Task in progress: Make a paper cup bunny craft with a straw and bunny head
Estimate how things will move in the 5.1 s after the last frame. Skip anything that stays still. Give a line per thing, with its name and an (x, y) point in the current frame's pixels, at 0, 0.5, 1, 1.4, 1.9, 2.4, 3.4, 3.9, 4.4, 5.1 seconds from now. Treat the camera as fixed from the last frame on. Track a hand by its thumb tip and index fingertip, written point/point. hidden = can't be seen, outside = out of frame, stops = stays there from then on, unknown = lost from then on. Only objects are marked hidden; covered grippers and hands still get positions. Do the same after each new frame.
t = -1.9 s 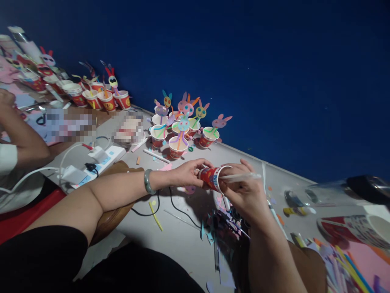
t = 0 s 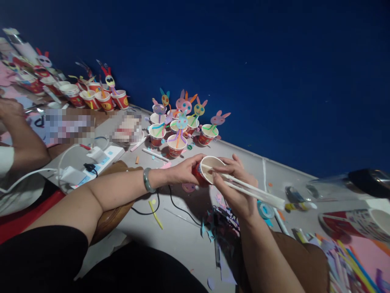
red paper cup: (207, 170) (208, 170) (207, 172) (208, 174) (205, 176) (202, 171) (197, 192) (196, 189) (198, 185) (203, 185)
white straws: (249, 190) (253, 199) (248, 197) (240, 194) (242, 179) (235, 172) (217, 181) (218, 177) (216, 169) (206, 163)
left hand: (209, 189)/(212, 164) (210, 189)/(213, 163) (212, 190)/(214, 163) (214, 196)/(227, 170) (208, 158)/(203, 171) (202, 154)/(209, 159) (212, 188)/(214, 171) (213, 175)/(207, 169) (208, 167)/(209, 167) (208, 176)/(205, 173)
right hand: (213, 173)/(214, 172) (217, 173)/(219, 173) (212, 173)/(215, 174) (207, 173)/(208, 172) (209, 167)/(210, 171) (213, 169)/(218, 169) (199, 183)/(208, 186) (200, 177)/(209, 183) (205, 174)/(204, 174) (206, 173)/(210, 177)

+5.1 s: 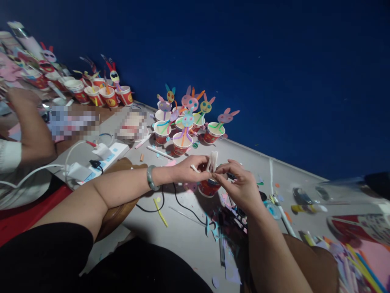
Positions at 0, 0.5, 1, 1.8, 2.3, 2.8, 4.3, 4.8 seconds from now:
red paper cup: (210, 185) (212, 176) (215, 171) (218, 167) (219, 167) (219, 164) stops
white straws: (213, 163) (210, 156) (209, 155) (206, 158) (205, 164) (200, 161) stops
left hand: (215, 176)/(212, 172) (215, 165)/(213, 164) (215, 166)/(212, 163) (214, 166)/(214, 164) (214, 173)/(214, 166) (211, 167)/(214, 166) (205, 167)/(206, 166) (211, 166)/(206, 164)
right hand: (213, 173)/(217, 177) (212, 180)/(219, 157) (205, 179)/(213, 157) (208, 175)/(218, 155) (209, 175)/(218, 155) (210, 174)/(220, 154) (213, 173)/(222, 153) (215, 172)/(219, 154)

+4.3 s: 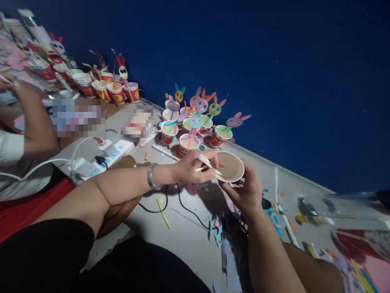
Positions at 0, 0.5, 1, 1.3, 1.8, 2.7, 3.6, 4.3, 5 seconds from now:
red paper cup: (229, 168) (226, 169) (228, 169) (221, 180) (220, 173) hidden (218, 169) stops
white straws: (208, 165) (208, 166) (209, 173) (213, 178) (212, 165) hidden (212, 173) (211, 174) (213, 177)
left hand: (214, 171)/(216, 170) (220, 171)/(215, 168) (221, 179)/(216, 175) (221, 188)/(216, 182) (224, 176)/(216, 173) unknown
right hand: (220, 177)/(232, 158) (222, 177)/(229, 159) (227, 178)/(219, 173) (213, 184)/(209, 181) (223, 174)/(220, 173) (223, 174)/(230, 166) (225, 172)/(223, 170) (226, 172)/(224, 171) (225, 173)/(223, 173)

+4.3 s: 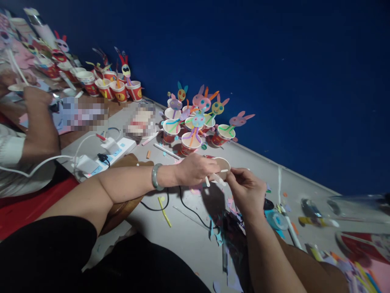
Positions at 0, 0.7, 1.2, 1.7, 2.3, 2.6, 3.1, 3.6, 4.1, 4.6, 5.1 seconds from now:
white straws: (213, 173) (215, 176) (213, 181) (212, 174) (207, 161) (211, 161) (214, 149) (214, 152) (219, 151) (223, 147) (222, 148)
left hand: (213, 174)/(209, 175) (224, 174)/(217, 174) (220, 177)/(215, 175) (221, 173)/(219, 174) (225, 170)/(221, 176) (220, 173)/(226, 168) (221, 158)/(220, 160) (223, 163)/(222, 164) (222, 164)/(221, 158) (221, 159)/(222, 155) (222, 157)/(218, 155)
right hand: (228, 171)/(226, 171) (227, 173)/(226, 173) (227, 175)/(225, 173) (225, 174)/(223, 170) (223, 173)/(224, 168) (229, 169)/(230, 169) (257, 167)/(256, 169) (232, 169)/(237, 169) (232, 173)/(228, 170) (231, 170)/(231, 171) (231, 170)/(228, 169)

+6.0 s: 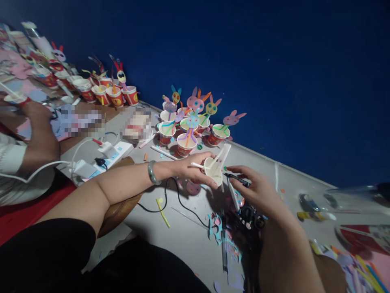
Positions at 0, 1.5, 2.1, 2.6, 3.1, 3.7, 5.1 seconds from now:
red paper cup: (212, 171) (212, 188) (204, 189) (204, 190) (204, 190) (203, 191) (203, 187)
white straws: (221, 157) (216, 186) (212, 190) (213, 191) (211, 190) (210, 191) (208, 187)
left hand: (217, 189)/(220, 168) (205, 205)/(228, 180) (191, 198)/(202, 191) (193, 195)/(204, 191) (193, 195)/(204, 189) (193, 196)/(204, 190) (195, 190)/(207, 187)
right hand: (227, 178)/(224, 170) (219, 186)/(218, 184) (214, 191)/(213, 194) (214, 193)/(212, 194) (217, 193)/(215, 197) (214, 193)/(211, 195) (212, 189)/(207, 189)

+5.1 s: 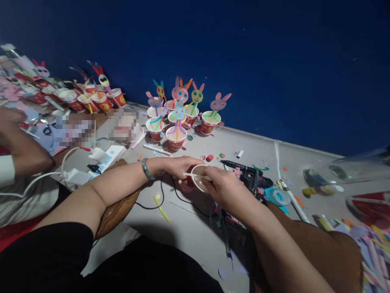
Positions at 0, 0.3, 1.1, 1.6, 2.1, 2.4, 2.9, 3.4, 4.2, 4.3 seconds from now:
red paper cup: (197, 177) (200, 176) (202, 171) (202, 165) (207, 174) (209, 177) (212, 181) (214, 188) stops
white straws: (201, 177) (203, 175) (207, 168) (215, 162) (218, 159) (219, 163) (219, 161) (219, 165) (219, 176) (219, 176)
left hand: (190, 182)/(201, 177) (194, 186)/(204, 174) (194, 183)/(207, 170) (200, 184)/(213, 170) (200, 192)/(211, 181) (198, 195)/(215, 180) (201, 196)/(210, 184) (199, 201)/(212, 183) (203, 201)/(213, 183) (203, 202)/(213, 183)
right hand: (204, 178)/(200, 179) (206, 176)/(200, 175) (210, 171)/(209, 171) (219, 167)/(218, 151) (217, 163)/(216, 162) (219, 168)/(217, 165) (218, 170)/(216, 167) (215, 171)/(221, 175) (216, 177)/(213, 178) (216, 177)/(212, 179)

